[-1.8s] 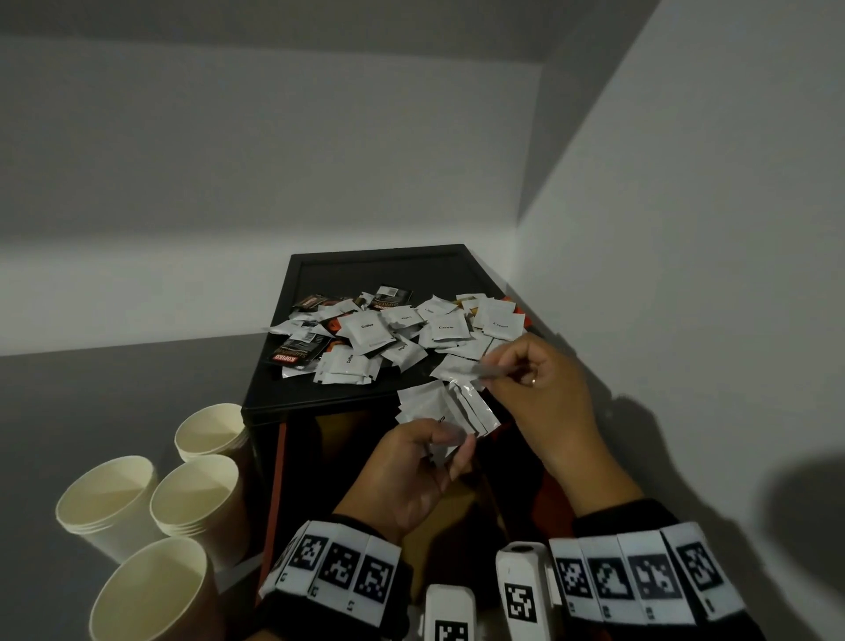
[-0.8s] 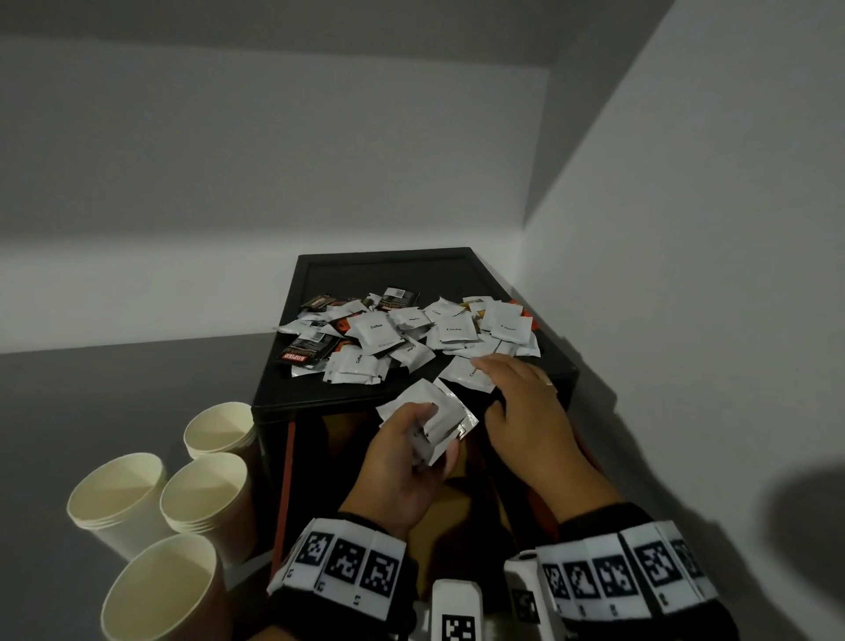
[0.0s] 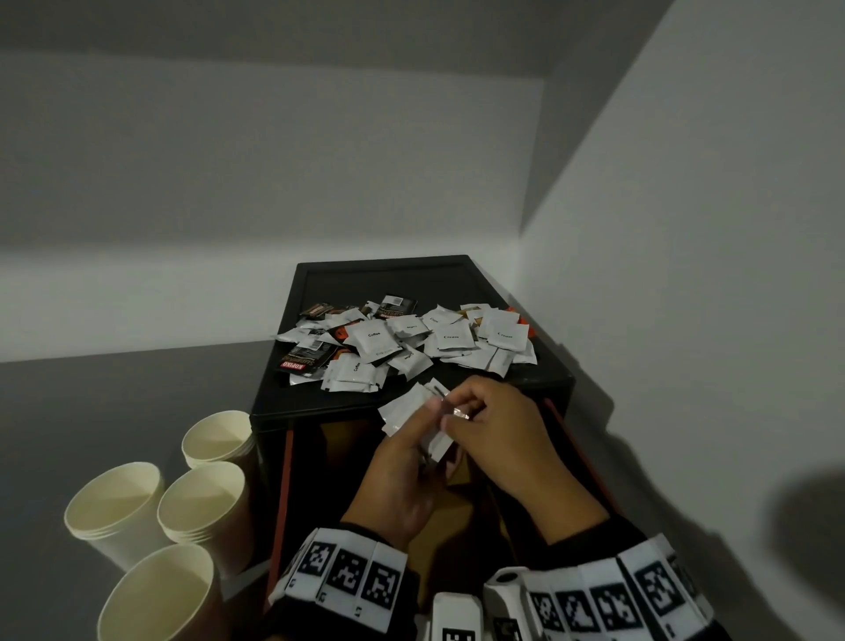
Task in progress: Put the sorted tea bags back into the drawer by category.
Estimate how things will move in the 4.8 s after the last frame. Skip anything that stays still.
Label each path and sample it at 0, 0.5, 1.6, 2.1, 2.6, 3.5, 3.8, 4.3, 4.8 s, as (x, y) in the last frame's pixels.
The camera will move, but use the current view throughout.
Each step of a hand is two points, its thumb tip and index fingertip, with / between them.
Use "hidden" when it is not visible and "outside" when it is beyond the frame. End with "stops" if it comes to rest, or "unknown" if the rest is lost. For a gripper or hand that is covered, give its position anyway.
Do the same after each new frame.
stack of white tea bags: (417, 415) (421, 412) (416, 412) (418, 402) (433, 410) (448, 421) (429, 436) (438, 436) (442, 423)
white tea bag: (453, 334) (443, 338) (481, 385) (454, 411) hidden hidden hidden hidden hidden
left hand: (439, 393)/(466, 403) (442, 413)/(442, 404) (439, 410)/(435, 382) (455, 395)/(450, 391) (410, 381)/(450, 391) (407, 384)/(464, 400) (404, 407)/(456, 409) (426, 416)/(461, 413) (434, 414)/(465, 413)
right hand: (441, 411)/(439, 402) (443, 359)/(437, 314) (486, 379)/(479, 365) (439, 418)/(428, 430) (460, 420)/(426, 385) (436, 446)/(440, 398) (423, 471)/(431, 383) (426, 470)/(448, 383) (429, 462)/(460, 377)

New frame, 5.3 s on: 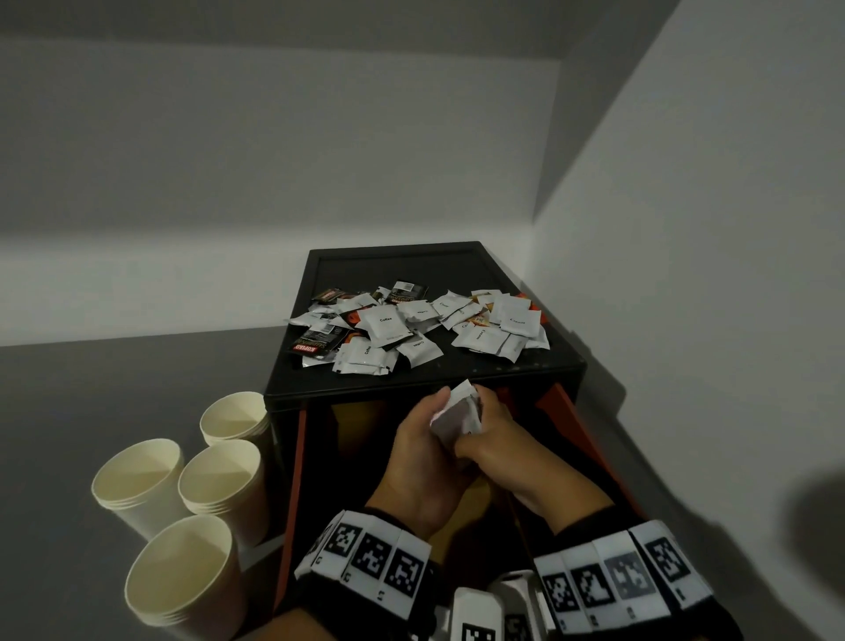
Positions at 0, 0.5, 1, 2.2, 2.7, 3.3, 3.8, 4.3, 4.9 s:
stack of white tea bags: (457, 412) (462, 416) (438, 428) hidden (346, 444) (347, 448) (347, 448) hidden hidden
left hand: (451, 394)/(493, 390) (477, 440)/(486, 432) (448, 442)/(458, 443) (313, 470)/(330, 420) (307, 464)/(311, 411) (302, 470)/(315, 411) (387, 391)/(365, 347) (411, 311)/(406, 293) (431, 339)/(411, 318)
right hand: (450, 447)/(463, 376) (455, 466)/(445, 415) (427, 454)/(412, 436) unknown

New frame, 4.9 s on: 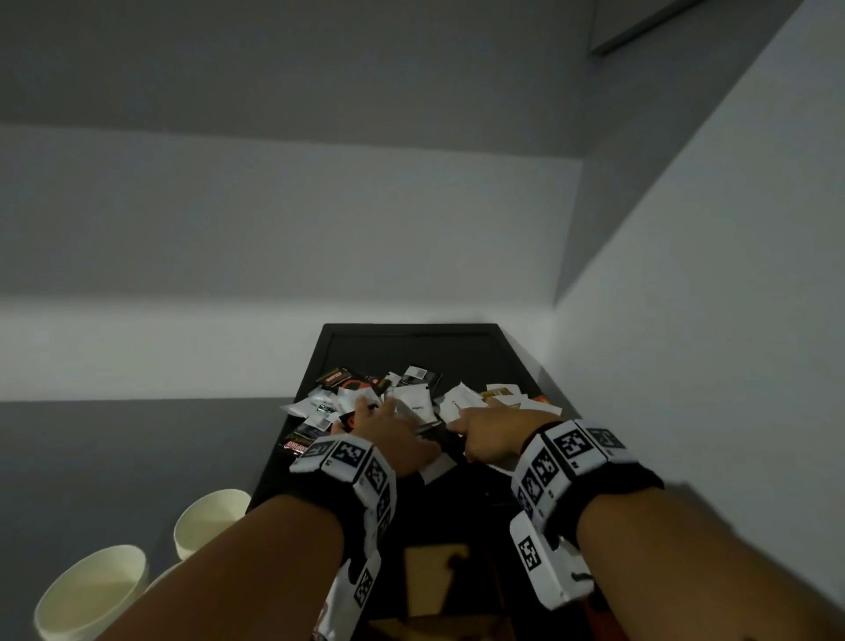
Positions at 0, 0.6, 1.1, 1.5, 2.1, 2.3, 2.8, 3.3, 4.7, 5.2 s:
stack of white tea bags: hidden hidden hidden hidden (425, 382) (424, 407) (423, 414) (432, 470) (421, 511) (416, 498)
white tea bag: hidden hidden (445, 412) (463, 371) (504, 394) (480, 389) (459, 425) hidden hidden hidden
left hand: (439, 445)/(419, 413) (440, 445)/(401, 396) (435, 440)/(408, 395) (437, 417)/(406, 370) (437, 398)/(440, 386) (443, 428)/(441, 394) (427, 430)/(427, 402) (414, 452)/(442, 453) (403, 465)/(430, 464) (404, 475)/(420, 479)
right hand: (472, 452)/(454, 438) (448, 438)/(454, 394) (451, 420)/(441, 402) (474, 374)/(463, 356) (509, 385)/(509, 376) (489, 386)/(490, 379) (445, 404)/(453, 407) (423, 435)/(427, 450) (397, 514)/(380, 490) (504, 497)/(478, 435)

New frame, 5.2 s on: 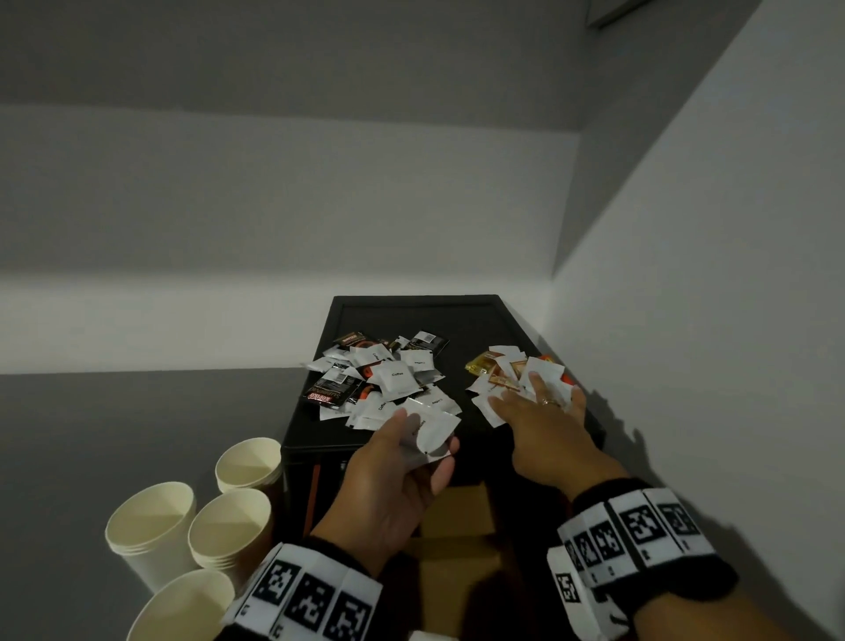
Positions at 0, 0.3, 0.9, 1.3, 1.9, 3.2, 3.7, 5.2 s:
stack of white tea bags: (430, 430) (417, 435) (431, 426) (440, 429) (425, 441) (419, 465) (435, 474) (428, 497)
white tea bag: hidden hidden (528, 407) (511, 411) (491, 398) (485, 466) hidden hidden
left hand: (420, 410)/(433, 415) (440, 447)/(423, 422) (470, 447)/(459, 401) (461, 451)/(440, 405) (439, 456)/(430, 419) (448, 467)/(444, 436) (440, 442)/(462, 442) (423, 524)/(427, 521)
right hand: (506, 436)/(483, 385) (499, 415)/(474, 404) (446, 404)/(433, 426) (493, 436)/(508, 392) (503, 400)/(501, 392) (492, 437)/(496, 423) (464, 478)/(468, 498) (415, 537)/(436, 422)

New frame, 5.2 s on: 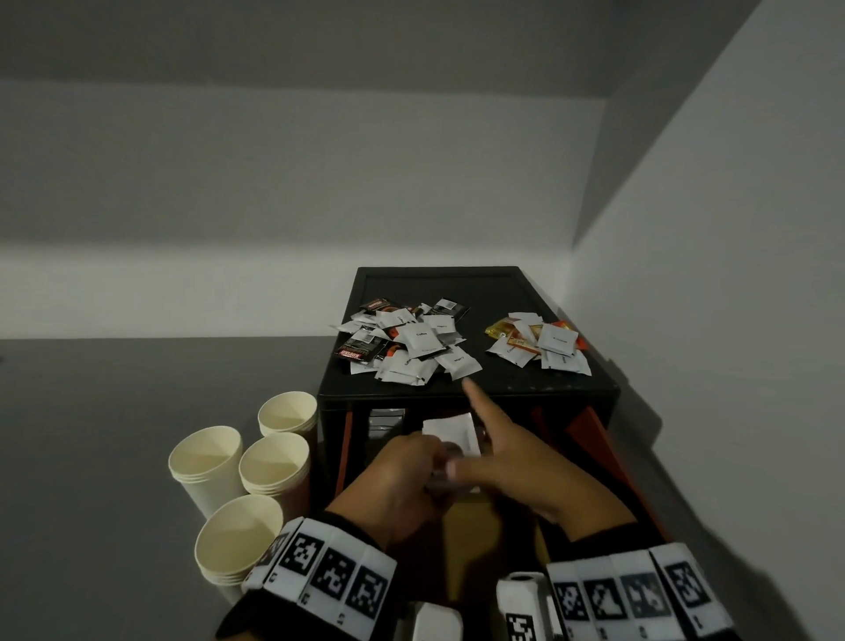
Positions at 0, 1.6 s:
left hand: (446, 462)/(451, 457) (433, 494)/(414, 494)
right hand: (440, 469)/(458, 374) (450, 460)/(447, 438)

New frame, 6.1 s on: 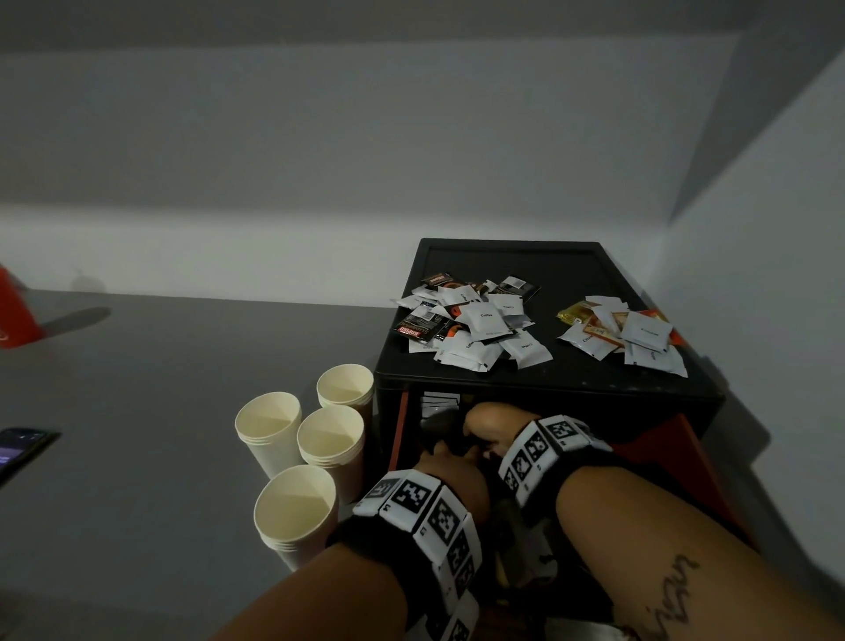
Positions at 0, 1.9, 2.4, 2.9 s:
right hand: (469, 426)/(467, 425) (463, 446)/(458, 439) (466, 420)/(461, 421) (487, 447)/(489, 450)

